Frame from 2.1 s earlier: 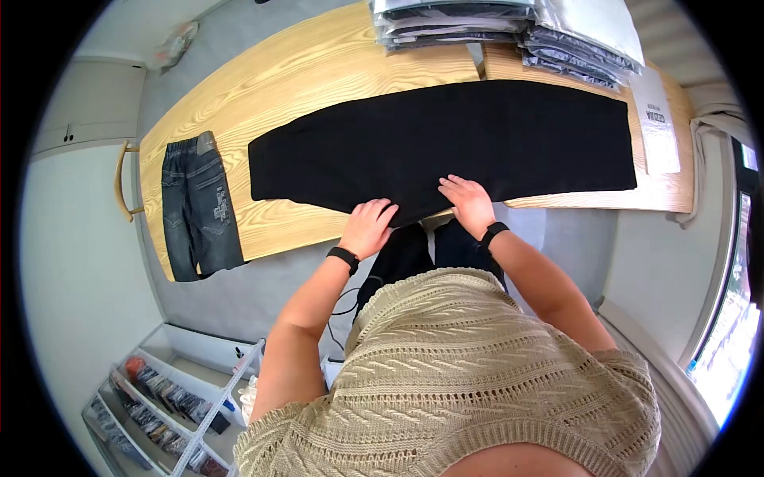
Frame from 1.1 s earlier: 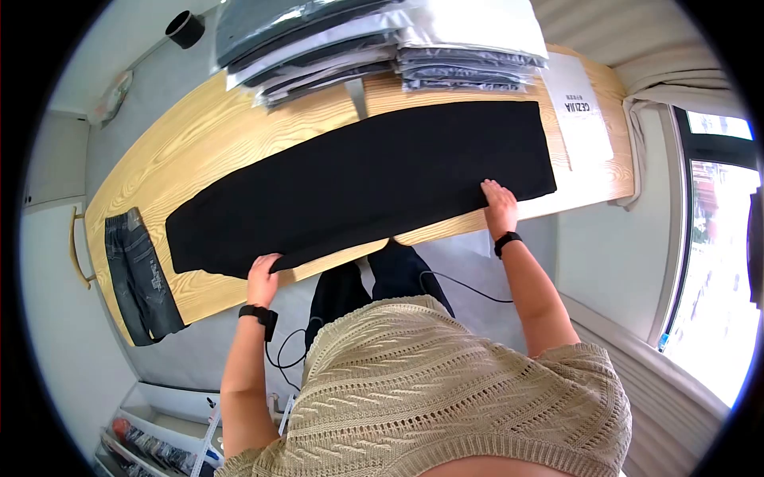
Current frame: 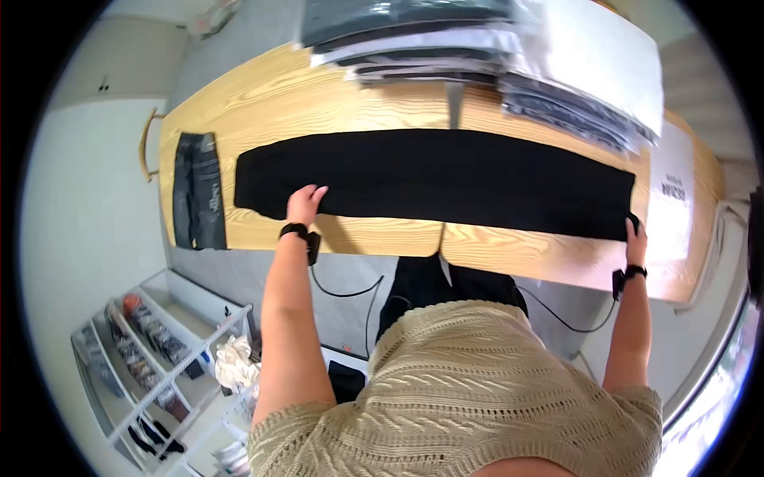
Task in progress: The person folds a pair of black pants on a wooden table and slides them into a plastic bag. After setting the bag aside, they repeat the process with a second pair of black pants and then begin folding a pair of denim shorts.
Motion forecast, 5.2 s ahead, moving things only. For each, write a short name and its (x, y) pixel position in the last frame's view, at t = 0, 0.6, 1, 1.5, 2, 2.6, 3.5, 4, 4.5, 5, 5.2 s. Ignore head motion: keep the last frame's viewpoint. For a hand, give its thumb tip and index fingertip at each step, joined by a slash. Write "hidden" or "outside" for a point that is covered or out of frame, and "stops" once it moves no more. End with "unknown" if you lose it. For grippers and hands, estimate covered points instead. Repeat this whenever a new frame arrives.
black pants: (436, 175) (415, 177) (417, 181) (462, 181) (464, 182) (457, 183) (332, 176) (336, 180) (316, 183) stops
left hand: (325, 184)/(317, 191) (291, 207)/(288, 205) (306, 212)/(305, 193) (331, 185)/(328, 180) (334, 181)/(326, 177) (336, 188)/(336, 182) (304, 175)/(327, 184) (326, 180)/(326, 177) (254, 197)/(253, 181) (243, 195)/(247, 191) (244, 191)/(249, 190)

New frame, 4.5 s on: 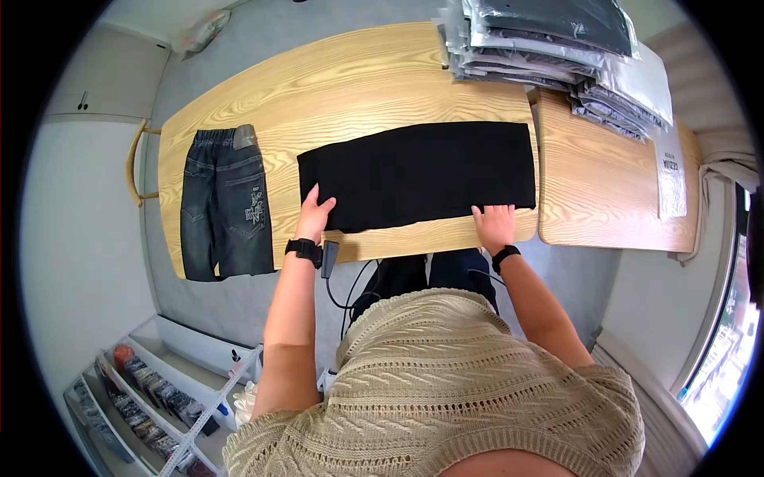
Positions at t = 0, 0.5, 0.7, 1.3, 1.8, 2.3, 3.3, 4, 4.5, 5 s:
black pants: (418, 174) (409, 175) (411, 175) (412, 174) (409, 179) (418, 177) (461, 162) (472, 170) (468, 169) (473, 165)
left hand: (334, 194)/(326, 176) (312, 194)/(312, 190) (311, 189)/(313, 190) (317, 188)/(299, 193) (319, 199)/(319, 202) (321, 196)/(323, 192) (458, 207)/(461, 194) (470, 217)/(463, 198) (464, 230)/(458, 218) (477, 200)/(477, 166)
right hand: (473, 206)/(485, 201) (474, 207)/(485, 204) (477, 207)/(489, 202) (499, 177)/(505, 155) (503, 176)/(510, 152) (411, 221)/(407, 193) (469, 176)/(482, 156) (520, 176)/(518, 154) (515, 175)/(514, 160) (515, 161)/(511, 151)

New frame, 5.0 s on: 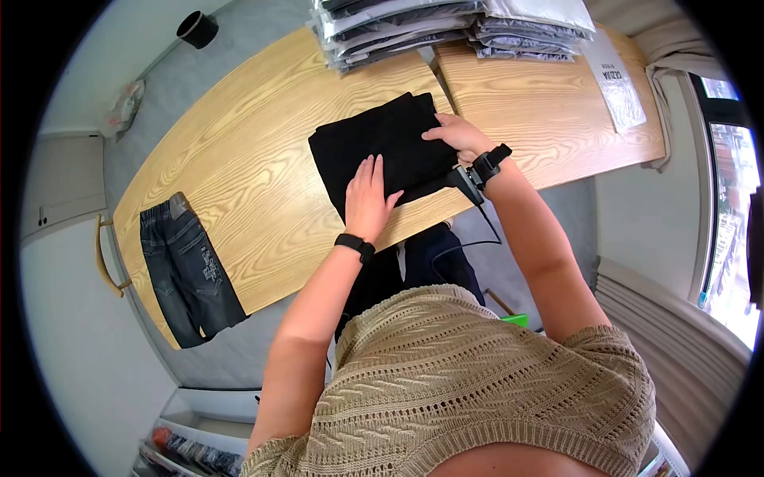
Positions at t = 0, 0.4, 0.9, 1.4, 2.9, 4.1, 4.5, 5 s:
black pants: (384, 151) (381, 155) (387, 156) (387, 156) (387, 156) (388, 154) (438, 140) (460, 136)
clear plastic bag with black logo: (614, 80) (614, 80) (614, 80) (614, 80) (606, 128) (286, 197) (297, 196) (296, 195)
left hand: (395, 187)/(380, 154) (386, 189)/(399, 161) (350, 192)/(340, 166) (306, 182)/(293, 169) (569, 128)/(572, 119) (250, 246)/(238, 231) (259, 251)/(248, 240) (400, 185)/(390, 171)
right hand: (424, 132)/(420, 122) (430, 144)/(438, 125) (478, 151)/(483, 133) (610, 142)/(610, 140) (594, 141)/(593, 140) (420, 148)/(423, 147) (480, 127)/(474, 119) (507, 124)/(506, 110)

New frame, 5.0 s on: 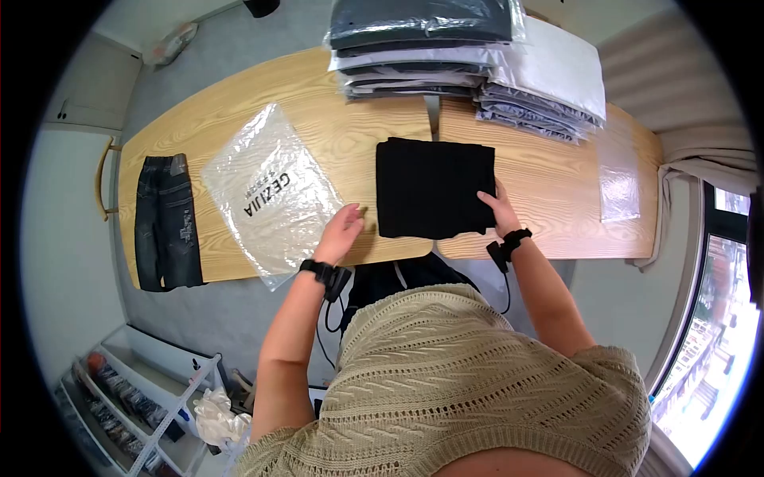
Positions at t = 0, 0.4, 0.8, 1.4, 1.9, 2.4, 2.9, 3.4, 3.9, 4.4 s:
black pants: (434, 188) (438, 188) (454, 179) (452, 191) (435, 202) (385, 230) (326, 259) (320, 263) (310, 244) (303, 215)
left hand: (359, 218)/(356, 203) (404, 196)/(394, 185) (467, 203)/(453, 172) (451, 229)/(448, 217) (289, 275)/(283, 264) (279, 269)/(282, 261) (287, 260)/(286, 233) (292, 265)/(284, 232) (316, 270)/(315, 240) (327, 286)/(335, 264)
right hand: (479, 190)/(487, 176) (478, 202)/(489, 162) (471, 188)/(462, 180) (460, 198)/(459, 185) (444, 202)/(445, 182) (394, 233)/(399, 210) (349, 275)/(343, 250) (355, 278)/(336, 262) (333, 263)/(328, 243) (308, 230)/(307, 207)

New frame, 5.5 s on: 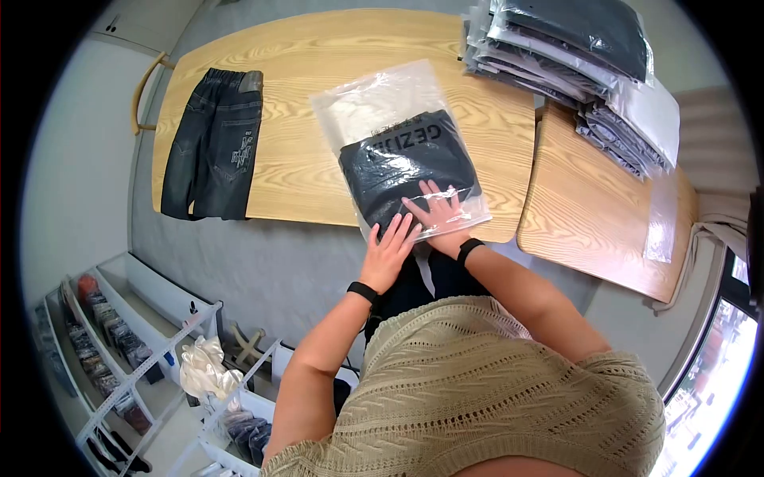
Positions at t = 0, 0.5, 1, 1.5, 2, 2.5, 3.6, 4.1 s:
black pants: (408, 169) (378, 134) (360, 109) (358, 112) (362, 115) (376, 138) (424, 134) (425, 149)
clear plastic bag with black logo: (400, 151) (383, 144) (380, 135) (380, 144) (383, 152) (390, 167) (426, 182) (427, 181)
left hand: (402, 246)/(416, 223) (402, 243)/(414, 221) (398, 242)/(413, 215) (384, 248)/(401, 228) (339, 187)/(343, 193) (337, 197)/(336, 209) (363, 191)/(355, 208) (359, 206)/(378, 191)
right hand: (417, 221)/(405, 196) (396, 163)/(377, 153) (380, 139)/(362, 118) (393, 203)/(384, 184) (453, 144)/(457, 153) (455, 173)/(459, 185) (493, 191)/(491, 204) (498, 206)/(486, 184)

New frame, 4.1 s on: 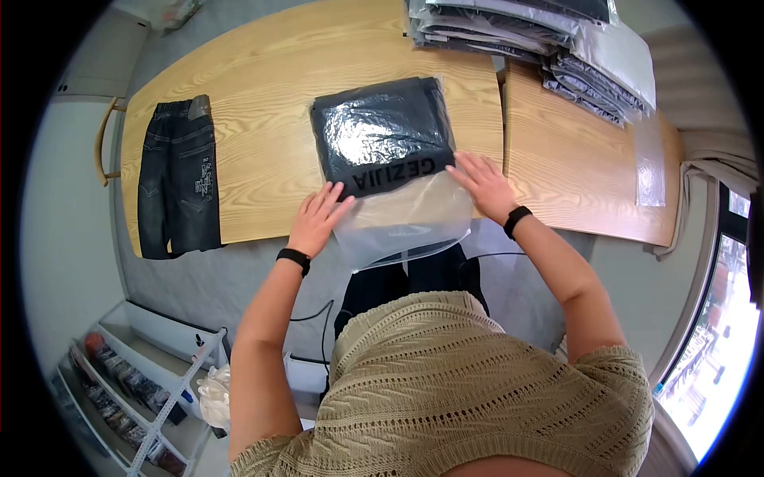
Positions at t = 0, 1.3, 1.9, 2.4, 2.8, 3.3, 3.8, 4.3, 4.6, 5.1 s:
black pants: (383, 136) (388, 150) (388, 150) (391, 154) (394, 153) (391, 152) (394, 143) stops
clear plastic bag with black logo: (392, 169) (391, 159) (392, 157) (395, 158) (397, 157) (395, 155) (396, 146) stops
left hand: (327, 210)/(342, 190) (324, 172)/(337, 187) (316, 181)/(330, 195) (326, 179)/(330, 196) (331, 175)/(335, 187) (332, 170)/(329, 168) (398, 163)/(397, 127) (398, 163)/(398, 127) (395, 160)/(395, 127) (381, 169)/(387, 136)
right hand: (473, 179)/(456, 159) (468, 152)/(468, 158) (481, 159)/(476, 161) (480, 160)/(476, 169) (478, 163)/(476, 166) (404, 155)/(410, 127) (409, 152)/(409, 125) (408, 149)/(408, 124) (407, 151)/(405, 124) (400, 160)/(399, 132)

